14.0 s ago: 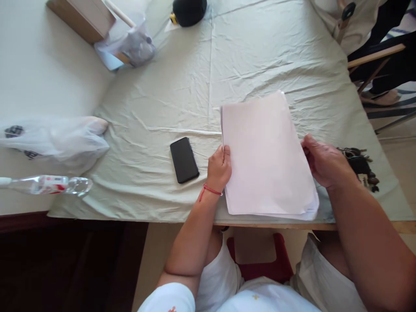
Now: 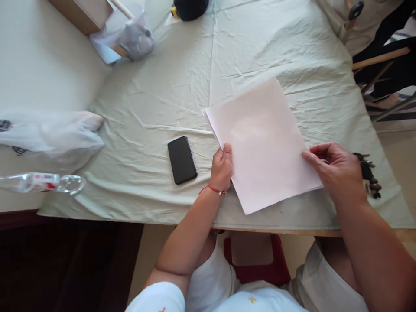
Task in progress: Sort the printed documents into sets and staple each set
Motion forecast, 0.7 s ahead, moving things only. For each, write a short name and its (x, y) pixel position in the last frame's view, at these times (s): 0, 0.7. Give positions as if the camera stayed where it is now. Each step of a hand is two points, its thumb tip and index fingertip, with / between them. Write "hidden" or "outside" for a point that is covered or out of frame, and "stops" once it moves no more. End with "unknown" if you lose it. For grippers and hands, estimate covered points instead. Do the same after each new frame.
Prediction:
stack of printed white paper sheets: (263, 146) (260, 154)
right hand: (302, 152)/(307, 153) (295, 152)/(297, 155)

